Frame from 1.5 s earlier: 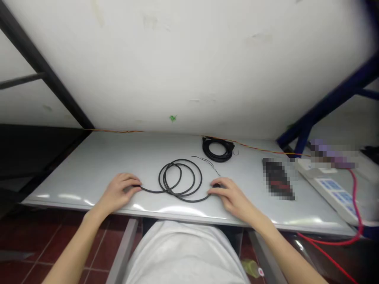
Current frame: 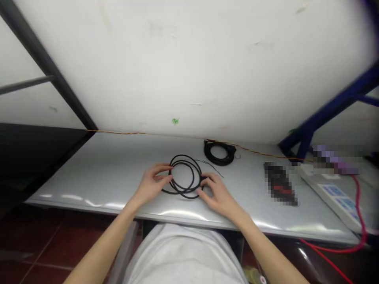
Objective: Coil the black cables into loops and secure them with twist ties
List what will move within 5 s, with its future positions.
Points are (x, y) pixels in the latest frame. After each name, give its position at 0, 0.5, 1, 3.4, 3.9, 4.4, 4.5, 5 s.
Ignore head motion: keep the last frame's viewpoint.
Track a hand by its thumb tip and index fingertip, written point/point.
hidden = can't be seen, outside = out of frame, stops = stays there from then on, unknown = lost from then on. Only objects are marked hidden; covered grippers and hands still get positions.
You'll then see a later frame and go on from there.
black HDMI cable: (184, 177) (194, 171) (198, 173) hidden (197, 198) (169, 171) (169, 174) (156, 176)
left hand: (172, 175)/(172, 169) (212, 172)/(205, 156) (151, 176)/(148, 164) unknown
right hand: (199, 190)/(200, 188) (214, 184)/(199, 177) (242, 179)/(227, 178) unknown

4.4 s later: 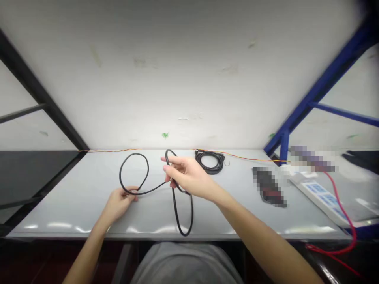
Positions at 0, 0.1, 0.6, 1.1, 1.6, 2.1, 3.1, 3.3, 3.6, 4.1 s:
black HDMI cable: (161, 186) (162, 189) (150, 193) (137, 189) (143, 176) (149, 176) (166, 180) (166, 179) (165, 184) (170, 187)
left hand: (137, 194)/(139, 189) (139, 198)/(143, 192) (129, 200)/(129, 196) (111, 205)/(110, 201) (128, 199)/(124, 196) (153, 215)/(157, 214) (167, 219)/(164, 185) (171, 218)/(163, 193) (163, 178)/(162, 167) (152, 207)/(169, 205)
right hand: (164, 168)/(159, 166) (160, 171)/(157, 171) (142, 170)/(149, 179) (131, 187)/(129, 189) (130, 167)/(133, 161) (171, 209)/(155, 205) (187, 200)/(182, 177) (186, 203)/(178, 185) (181, 207)/(179, 202) (184, 202)/(187, 185)

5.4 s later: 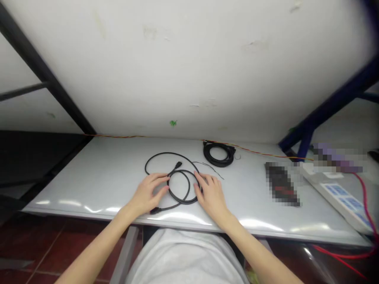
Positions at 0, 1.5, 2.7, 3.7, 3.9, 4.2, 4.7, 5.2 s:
black HDMI cable: (177, 181) (175, 184) (161, 186) (179, 186) (182, 185) (183, 187) (192, 184) (194, 184)
pair of thin black twist ties: (209, 168) (209, 168) (209, 168) (209, 168) (208, 165) (207, 166) (179, 153) (179, 154)
left hand: (168, 189)/(171, 178) (223, 227)/(231, 218) (155, 193)/(156, 194) (188, 199)/(193, 171) (187, 199)/(194, 175) (189, 199)/(200, 180) (183, 183)/(189, 174) (183, 201)/(187, 185)
right hand: (197, 185)/(193, 174) (191, 173)/(185, 170) (185, 184)/(184, 185) (197, 179)/(193, 178) (213, 168)/(212, 166) (213, 168)/(212, 171) (186, 153)/(185, 155) (197, 207)/(194, 204)

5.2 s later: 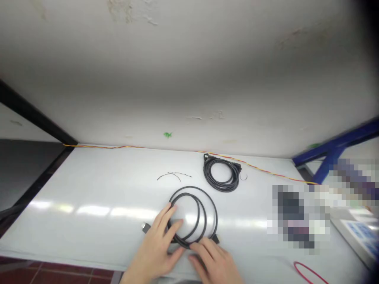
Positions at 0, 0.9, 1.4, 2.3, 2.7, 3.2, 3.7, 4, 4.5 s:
black HDMI cable: (191, 219) (189, 223) (193, 226) (194, 229) (194, 235) (195, 232) (193, 217) (195, 219) (192, 223)
left hand: (178, 242)/(183, 222) (175, 206)/(177, 187) (179, 201)/(178, 204) (182, 208)/(186, 207) (183, 214)/(193, 205) (184, 210)/(187, 208) (181, 207)/(181, 203) (180, 210)/(180, 202) (177, 221)/(186, 212)
right hand: (194, 257)/(190, 249) (207, 237)/(198, 225) (218, 223)/(215, 207) (213, 206)/(205, 196) (196, 214)/(186, 199) (205, 238)/(203, 237) (207, 240)/(198, 238) (209, 221)/(212, 205) (210, 219)/(206, 203)

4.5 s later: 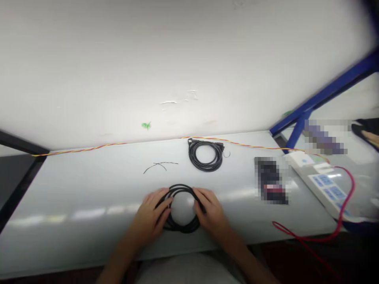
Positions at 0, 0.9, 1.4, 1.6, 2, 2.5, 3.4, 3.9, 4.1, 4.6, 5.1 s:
black HDMI cable: (181, 208) (178, 194) (179, 197) (179, 204) (180, 200) (183, 201) (183, 202) (181, 198) (187, 205) (190, 200) (187, 192)
left hand: (166, 210)/(175, 199) (175, 214)/(178, 201) (166, 192)/(169, 180) (166, 191)/(169, 180) (171, 183)/(175, 177) (169, 189)/(173, 180) (164, 173)/(174, 195) (156, 176)/(164, 202) (167, 176)/(171, 204) (157, 179)/(148, 198) (170, 203)/(172, 196)
right hand: (198, 201)/(192, 188) (188, 187)/(191, 177) (193, 191)/(193, 184) (190, 189)/(189, 187) (187, 185)/(189, 183) (194, 183)/(191, 179) (189, 174)/(190, 187) (196, 171)/(186, 188) (192, 169)/(189, 192) (192, 176)/(198, 186) unknown

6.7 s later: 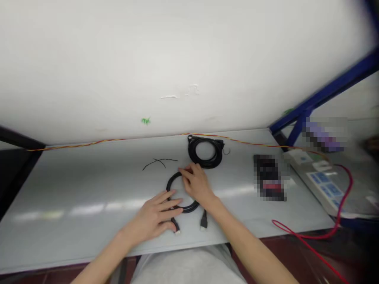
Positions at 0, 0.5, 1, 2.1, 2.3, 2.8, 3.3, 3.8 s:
left hand: (177, 229)/(185, 212) (177, 227)/(185, 211) (176, 223)/(185, 208) (168, 186)/(175, 176) (167, 188)/(175, 178) (163, 192)/(169, 180) (177, 186)/(180, 172) (178, 185)/(184, 179)
right hand: (186, 175)/(178, 171) (199, 182)/(193, 176) (197, 190)/(196, 189) (196, 222)/(196, 223) (204, 212)/(203, 211) (195, 188)/(192, 186) (194, 190)/(188, 184) (192, 188)/(188, 184)

